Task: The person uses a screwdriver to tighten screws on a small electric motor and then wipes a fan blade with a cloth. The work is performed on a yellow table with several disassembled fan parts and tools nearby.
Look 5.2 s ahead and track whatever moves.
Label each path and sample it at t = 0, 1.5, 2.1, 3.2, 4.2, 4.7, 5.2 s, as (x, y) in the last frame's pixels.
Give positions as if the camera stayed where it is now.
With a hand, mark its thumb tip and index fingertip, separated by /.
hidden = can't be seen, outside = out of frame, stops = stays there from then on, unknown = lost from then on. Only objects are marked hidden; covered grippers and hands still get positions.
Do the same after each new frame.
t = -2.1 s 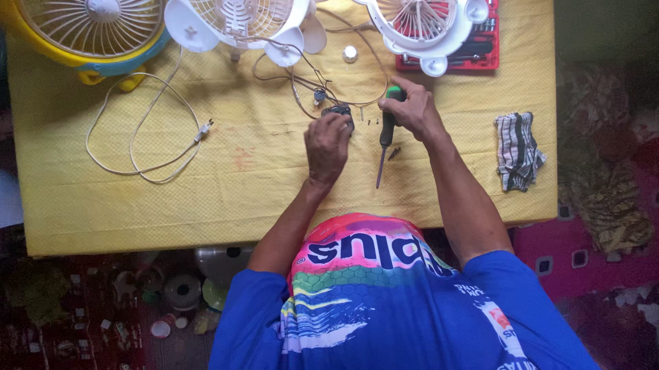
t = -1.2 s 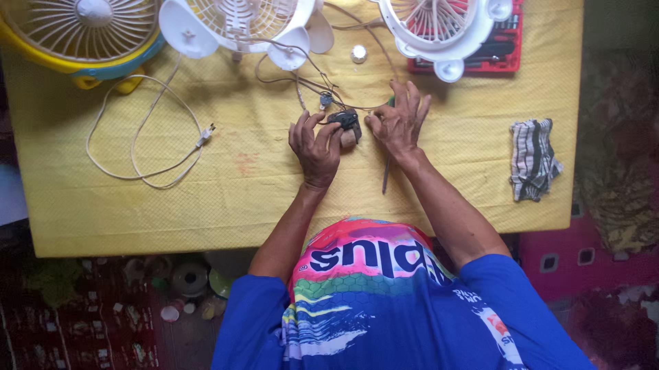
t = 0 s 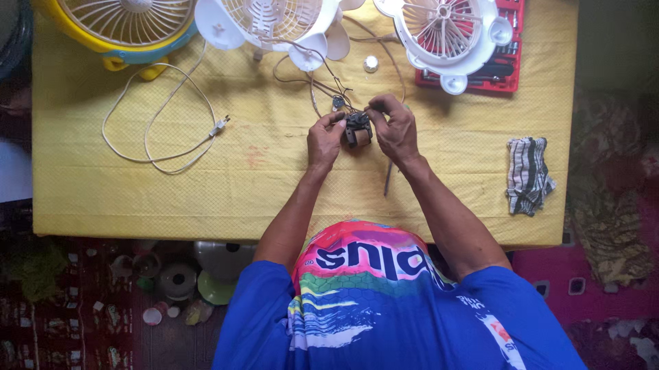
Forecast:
green and black screwdriver: (389, 171) (389, 171) (395, 149) (380, 112) stops
right hand: (368, 110)/(372, 105) (348, 126)/(348, 121) (389, 130)/(406, 104) (381, 101)/(410, 69) (384, 106)/(411, 74) (384, 112)/(398, 82) (385, 109)/(404, 74)

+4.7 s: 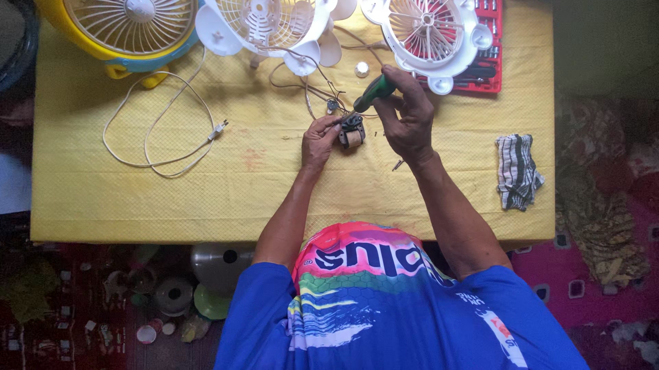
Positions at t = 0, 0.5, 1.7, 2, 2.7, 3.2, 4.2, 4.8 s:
right hand: (373, 102)/(385, 70) (374, 98)/(389, 61) (365, 101)/(377, 68) (365, 97)/(374, 66) (367, 94)/(372, 62) (365, 97)/(374, 58) (356, 96)/(362, 64) (363, 94)/(367, 55)

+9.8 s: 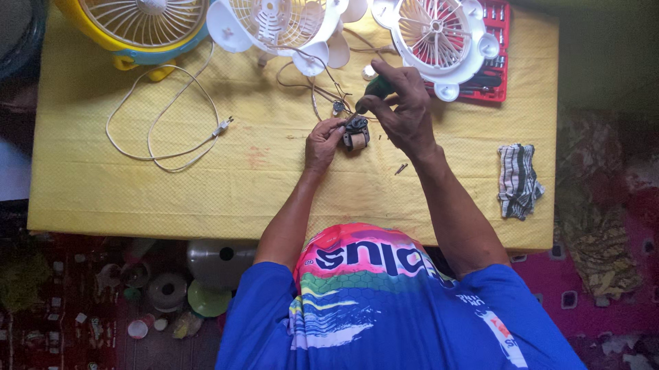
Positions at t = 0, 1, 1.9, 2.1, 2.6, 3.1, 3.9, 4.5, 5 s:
green and black screwdriver: (364, 103) (363, 101) (393, 89) (400, 97) (390, 103) stops
left hand: (342, 128)/(343, 121) (343, 129)/(343, 120) (347, 131)/(342, 118) (354, 136)/(343, 116) (362, 155)/(352, 114) (363, 152)/(357, 115) stops
right hand: (362, 99)/(373, 59) (366, 101)/(374, 60) (396, 86)/(422, 51) (403, 93)/(427, 58) (390, 102)/(412, 68) (396, 98)/(417, 64) (396, 100)/(417, 67) (395, 103)/(414, 69) (399, 101)/(419, 67)

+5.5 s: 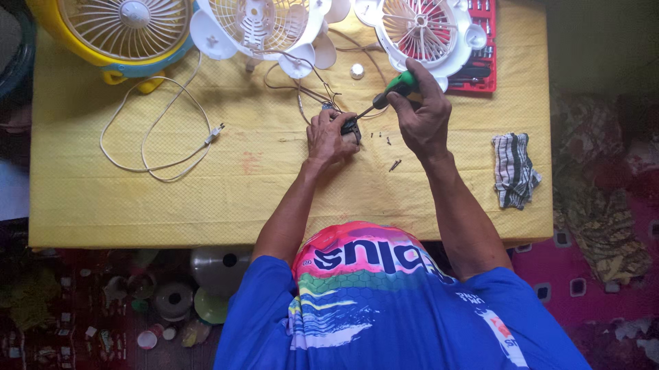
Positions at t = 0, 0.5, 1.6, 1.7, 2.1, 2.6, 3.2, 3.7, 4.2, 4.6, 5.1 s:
right hand: (390, 94)/(408, 59) (388, 97)/(406, 62) (388, 96)/(404, 60) (388, 95)/(405, 60) (389, 93)/(407, 57) (379, 103)/(390, 63) (374, 86)/(393, 53) (380, 90)/(393, 59) (387, 94)/(400, 49) (386, 94)/(399, 49) (389, 93)/(396, 56)

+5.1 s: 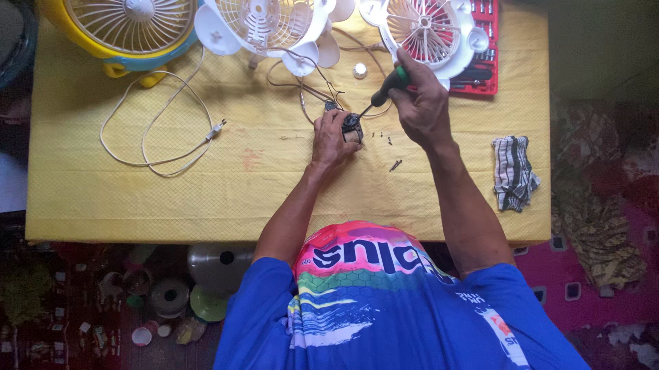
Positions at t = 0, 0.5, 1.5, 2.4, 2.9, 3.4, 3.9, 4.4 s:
green and black screwdriver: (381, 96) (383, 97) (378, 96) (400, 86) (392, 124) (389, 129) (388, 125) (382, 140)
left hand: (359, 150)/(348, 114) (358, 151)/(348, 114) (356, 151)/(348, 115) (358, 146)/(346, 111) (346, 126)/(345, 120) (348, 125)/(347, 119) (347, 126)/(341, 117) (339, 129)/(332, 112)
right hand: (393, 90)/(401, 53) (387, 87)/(396, 56) (379, 87)/(392, 55) (404, 74)/(428, 58) (395, 100)/(405, 85) (390, 105)/(397, 90) (395, 100)/(400, 88) (382, 113)/(385, 107)

